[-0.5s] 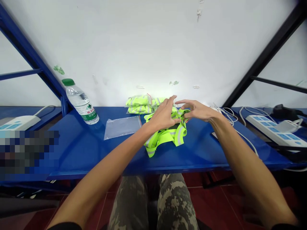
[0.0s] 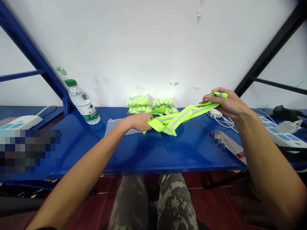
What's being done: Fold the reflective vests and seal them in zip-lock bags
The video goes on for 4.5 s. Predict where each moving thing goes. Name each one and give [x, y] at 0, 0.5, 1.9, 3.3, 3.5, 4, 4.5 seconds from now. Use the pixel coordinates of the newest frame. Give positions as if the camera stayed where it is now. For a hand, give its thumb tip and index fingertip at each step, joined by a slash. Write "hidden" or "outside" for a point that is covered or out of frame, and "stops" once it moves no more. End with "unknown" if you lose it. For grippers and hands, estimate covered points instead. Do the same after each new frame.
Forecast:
neon yellow reflective strap vest: [176, 119] [170, 115] [172, 129] [171, 129] [171, 125] [169, 122] [168, 120]
left hand: [151, 129]/[153, 125] [140, 106]/[139, 107] [159, 148]/[158, 127] [172, 131]/[172, 130] [172, 131]/[170, 133] [171, 131]/[173, 132] [170, 132]/[167, 134]
right hand: [205, 97]/[211, 94] [211, 120]/[218, 113] [192, 138]/[185, 126] [194, 137]/[188, 128] [185, 128]/[185, 116] [174, 122]/[185, 106] [177, 133]/[168, 126]

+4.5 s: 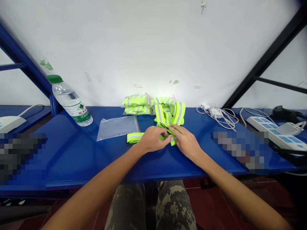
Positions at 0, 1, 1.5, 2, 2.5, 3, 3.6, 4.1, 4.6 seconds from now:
left hand: [171, 136]/[167, 138] [147, 143]/[149, 132] [155, 119]/[155, 114] [174, 135]/[177, 123] [168, 139]/[174, 129] [170, 145]/[171, 133] [164, 135]/[167, 132] [162, 131]/[162, 135] [161, 132]/[166, 129]
right hand: [177, 136]/[167, 128] [173, 138]/[167, 133] [170, 138]/[166, 133] [176, 141]/[173, 139] [179, 142]/[174, 140] [175, 150]/[170, 135] [171, 140]/[167, 131] [169, 141]/[163, 128] [168, 142]/[166, 135]

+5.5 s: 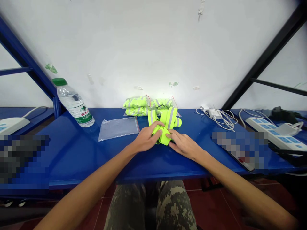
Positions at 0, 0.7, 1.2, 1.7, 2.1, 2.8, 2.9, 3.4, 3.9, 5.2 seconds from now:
neon yellow reflective strap vest: [165, 125] [165, 131] [165, 135] [164, 136] [164, 137] [166, 138] [165, 138] [166, 139] [164, 138] [163, 128]
left hand: [163, 133]/[165, 126] [162, 125]/[160, 122] [161, 130]/[163, 125] [161, 132]/[164, 131] [160, 131]/[164, 130] [164, 132]/[167, 133] [165, 132]/[168, 133] [165, 133]/[170, 132] [163, 133]/[169, 131] [157, 120]/[155, 117]
right hand: [170, 142]/[166, 138] [166, 134]/[165, 135] [170, 126]/[171, 120] unknown

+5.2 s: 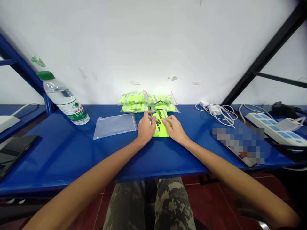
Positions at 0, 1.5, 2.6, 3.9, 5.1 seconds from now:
neon yellow reflective strap vest: [161, 125] [164, 127] [160, 124] [155, 122] [163, 115]
left hand: [155, 117]/[153, 114] [161, 122]/[159, 123] [154, 114]/[152, 110] [148, 109]/[152, 111] [162, 126]/[159, 113]
right hand: [163, 120]/[161, 124] [160, 139]/[161, 129] [161, 123]/[167, 115] [151, 132]/[153, 114] [161, 117]/[166, 108]

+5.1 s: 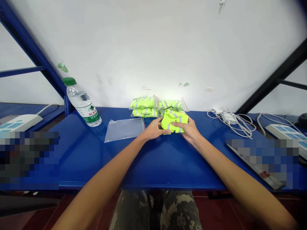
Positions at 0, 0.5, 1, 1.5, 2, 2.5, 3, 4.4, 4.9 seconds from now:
neon yellow reflective strap vest: [173, 121] [172, 124] [173, 127] [174, 125] [173, 127] [174, 129] [175, 130] [173, 130] [175, 127]
clear zip-lock bag: [125, 130] [125, 130] [125, 130] [125, 130] [131, 130] [145, 128] [147, 126] [147, 122] [152, 116]
left hand: [173, 133]/[169, 119] [172, 134]/[168, 120] [167, 127]/[168, 120] [166, 135]/[166, 112] [151, 127]/[149, 130] [164, 131]/[168, 130] [166, 124]/[164, 127] [166, 124]/[165, 123] [169, 126]/[170, 126]
right hand: [172, 124]/[177, 114] [173, 121]/[171, 119] [172, 124]/[171, 122] [171, 126]/[174, 118] [170, 128]/[173, 122] [173, 129]/[171, 124] [172, 130]/[172, 124] [170, 129]/[168, 122] [171, 126]/[172, 120]

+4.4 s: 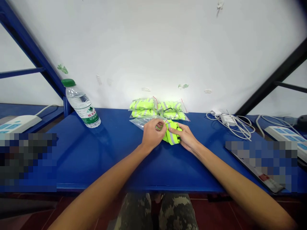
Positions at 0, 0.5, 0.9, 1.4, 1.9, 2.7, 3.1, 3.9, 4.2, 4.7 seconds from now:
neon yellow reflective strap vest: [172, 132] [174, 129] [172, 129] [175, 124] [172, 124] [171, 122] [173, 122] [171, 127] stops
clear zip-lock bag: [146, 124] [152, 117] [151, 126] [162, 118] [159, 119] [158, 118] [160, 119] [158, 120] [161, 118] [164, 120]
left hand: [165, 126]/[165, 125] [168, 128]/[169, 128] [171, 131]/[172, 132] [179, 138]/[171, 128] [168, 133]/[166, 130] [163, 131]/[165, 129] [165, 131]/[166, 127] [162, 129]/[162, 122] [161, 129]/[163, 120] [168, 134]/[172, 122]
right hand: [169, 130]/[168, 124] [170, 127]/[171, 121] [173, 126]/[173, 122] [175, 123]/[177, 116] [172, 126]/[173, 118] [168, 131]/[172, 119] [170, 128]/[174, 116] [171, 138]/[168, 119] [171, 131]/[171, 123] [171, 133]/[171, 128]

